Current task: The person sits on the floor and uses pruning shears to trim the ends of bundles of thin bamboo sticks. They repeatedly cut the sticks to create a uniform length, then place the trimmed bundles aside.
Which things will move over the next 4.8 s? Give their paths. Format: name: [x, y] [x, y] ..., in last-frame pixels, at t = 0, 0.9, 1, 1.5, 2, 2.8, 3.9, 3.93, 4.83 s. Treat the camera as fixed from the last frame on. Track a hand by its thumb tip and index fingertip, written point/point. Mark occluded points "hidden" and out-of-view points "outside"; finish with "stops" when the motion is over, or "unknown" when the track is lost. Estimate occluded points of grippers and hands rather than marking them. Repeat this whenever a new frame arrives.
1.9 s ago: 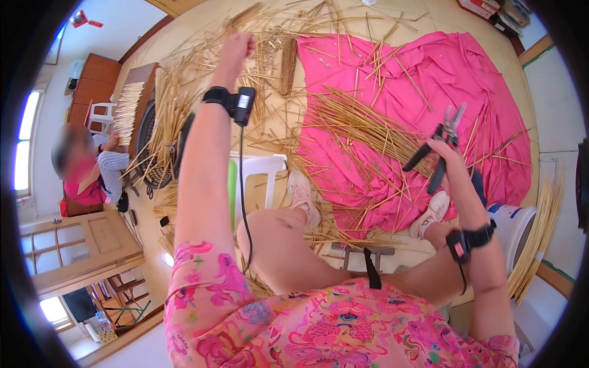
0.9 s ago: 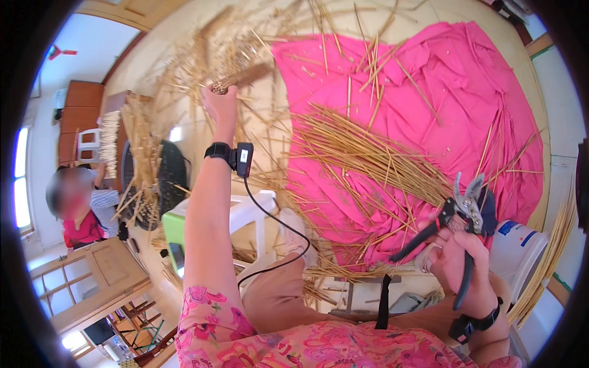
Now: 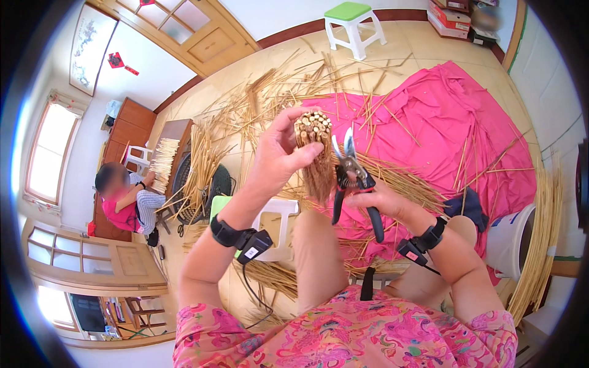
tied bundle of straw sticks: [316, 155] [331, 181] [328, 182] [331, 190] [338, 195] [334, 201] [332, 191] [332, 191] [335, 202]
pruning shears: [354, 175] [380, 195] [375, 197] [369, 206] [372, 213] [385, 194] [369, 200] [369, 201] [370, 210]
left hand: [320, 147]/[314, 112] [339, 188]/[337, 166] [338, 192]/[334, 166] [341, 207]/[341, 176] [345, 213]/[350, 184] [338, 198]/[352, 172] [343, 205]/[346, 184] [343, 206]/[346, 185] [342, 214]/[349, 195]
right hand: [347, 200]/[336, 181] [379, 211]/[381, 178] [377, 214]/[377, 180] [374, 228]/[372, 193] [377, 232]/[381, 208] [380, 217]/[380, 177] [376, 223]/[374, 189] [376, 224]/[375, 189] [380, 224]/[382, 204]

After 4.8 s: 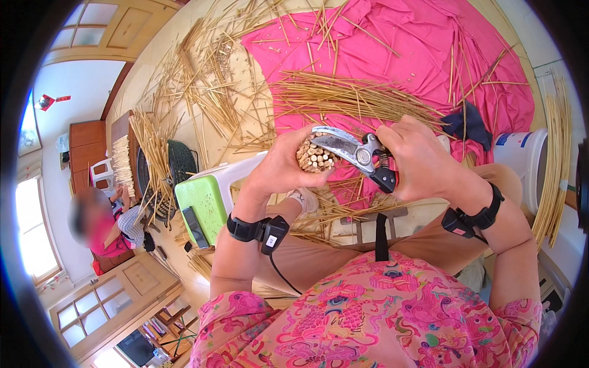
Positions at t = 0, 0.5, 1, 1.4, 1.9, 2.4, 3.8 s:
tied bundle of straw sticks: [316, 157] [288, 131] [300, 111] [288, 79] [232, 84] [240, 92] [233, 95]
pruning shears: [368, 158] [372, 110] [389, 93] [378, 83] [335, 120] [331, 121] [344, 119]
left hand: [329, 172]/[332, 142] [331, 125]/[335, 98] [339, 113]/[331, 63] [299, 65]/[326, 68] [246, 67]/[257, 66] [242, 75]/[269, 75] [238, 80]/[257, 78]
right hand: [385, 175]/[384, 147] [341, 142]/[352, 114] [360, 98]/[365, 98] [336, 99]/[360, 74] [343, 141]/[351, 103] [344, 140]/[353, 109] [353, 144]/[358, 115]

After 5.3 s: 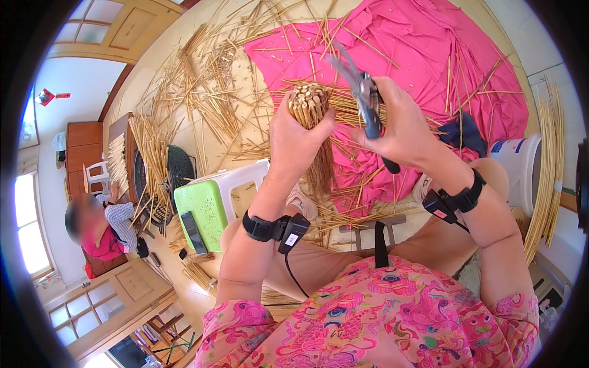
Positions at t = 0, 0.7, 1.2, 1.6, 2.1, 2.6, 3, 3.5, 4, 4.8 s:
tied bundle of straw sticks: [314, 129] [312, 116] [312, 121] [312, 126] [316, 132] [311, 131] [316, 137] [324, 148] [322, 150] [315, 150]
pruning shears: [367, 101] [359, 129] [360, 141] [361, 147] [363, 152] [378, 132] [367, 148] [366, 152] [367, 154] [370, 136]
left hand: [334, 114]/[316, 97] [335, 122]/[317, 94] [337, 134]/[318, 100] [332, 135]/[315, 102] [336, 144]/[325, 113] [334, 146]/[326, 111] [332, 159]/[332, 121] [334, 167]/[334, 134] [332, 166]/[336, 139] [328, 133]/[318, 101]
right hand: [354, 133]/[365, 90] [363, 159]/[368, 114] [367, 170]/[367, 125] [369, 175]/[370, 134] [378, 173]/[382, 147] [380, 165]/[372, 115] [378, 174]/[368, 132] [379, 174]/[375, 139] [383, 167]/[383, 143] [374, 163]/[372, 114]

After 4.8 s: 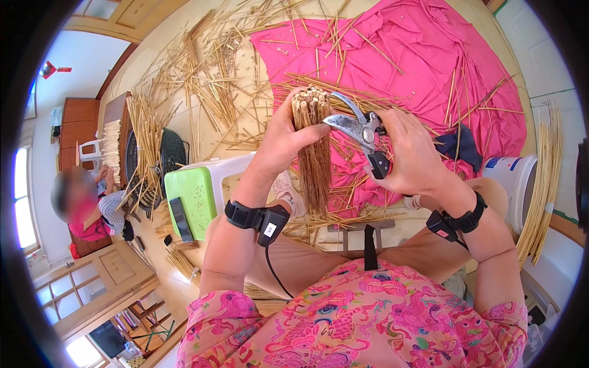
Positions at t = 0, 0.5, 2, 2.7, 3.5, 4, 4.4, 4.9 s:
tied bundle of straw sticks: [314, 145] [319, 147] [317, 140] [317, 130] [315, 136] [317, 129] [319, 134] [316, 144]
pruning shears: [371, 137] [361, 132] [365, 136] [364, 138] [366, 148] [372, 139] [363, 143] [361, 141]
left hand: [329, 130]/[322, 97] [335, 124]/[330, 103] [340, 128]/[332, 103] [338, 133]/[327, 105] [336, 139]/[328, 112] [338, 137]/[329, 104] [338, 145]/[335, 112] [339, 140]/[335, 113]
right hand: [371, 164]/[375, 115] [364, 164]/[371, 118] [372, 168]/[373, 119] [371, 170]/[372, 129] [379, 171]/[386, 147] [378, 165]/[377, 123] [371, 164]/[376, 131] [374, 162]/[383, 140]

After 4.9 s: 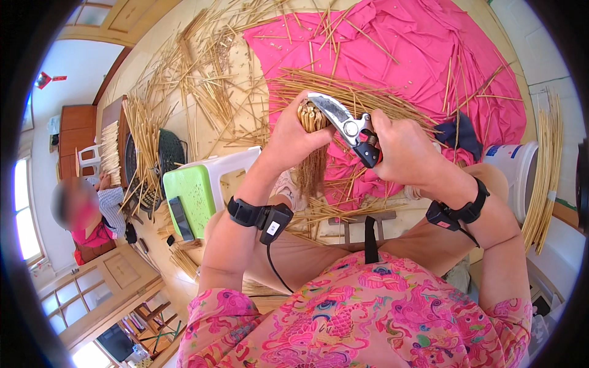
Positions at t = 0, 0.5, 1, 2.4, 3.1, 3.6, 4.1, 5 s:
tied bundle of straw sticks: [311, 136] [314, 147] [318, 150] [310, 157] [310, 156] [308, 109] [309, 116] [307, 145]
pruning shears: [356, 132] [368, 126] [363, 132] [368, 129] [360, 126] [374, 105] [366, 115] [363, 121]
left hand: [334, 131]/[328, 103] [331, 133]/[327, 97] [335, 140]/[336, 93] [333, 137]/[334, 104] [337, 128]/[336, 107] [327, 108]/[301, 75] [328, 110]/[308, 82] [335, 125]/[327, 100]
right hand: [371, 152]/[378, 129] [374, 161]/[368, 106] [376, 147]/[374, 110] [374, 152]/[371, 105] [377, 150]/[380, 121] [366, 138]/[375, 90] [374, 139]/[373, 94] [378, 140]/[384, 116]

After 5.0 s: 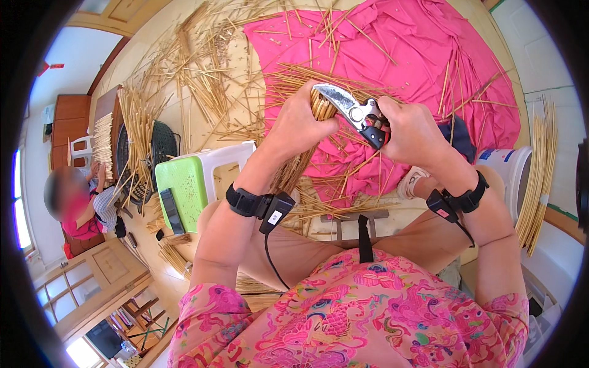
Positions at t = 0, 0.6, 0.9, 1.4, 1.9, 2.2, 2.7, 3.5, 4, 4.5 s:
tied bundle of straw sticks: [306, 138] [317, 96] [320, 96] [313, 95] [319, 100] [318, 100] [319, 102] [322, 116] [323, 117] [328, 126]
pruning shears: [363, 117] [371, 107] [364, 116] [370, 114] [362, 121] [364, 116] [366, 118] [367, 129] [369, 129] [370, 137]
left hand: [335, 120]/[328, 94] [335, 104]/[318, 71] [335, 114]/[325, 80] [330, 105]/[315, 74] [331, 113]/[323, 82] [333, 110]/[322, 79] [332, 113]/[321, 79] [327, 122]/[333, 88] [329, 124]/[334, 99] [335, 137]/[340, 110]
right hand: [377, 136]/[384, 113] [376, 132]/[379, 87] [375, 135]/[376, 91] [378, 138]/[379, 92] [371, 141]/[383, 116] [374, 136]/[385, 112] [368, 146]/[372, 100] [372, 168]/[375, 118] [372, 167]/[376, 117] [381, 161]/[387, 129]

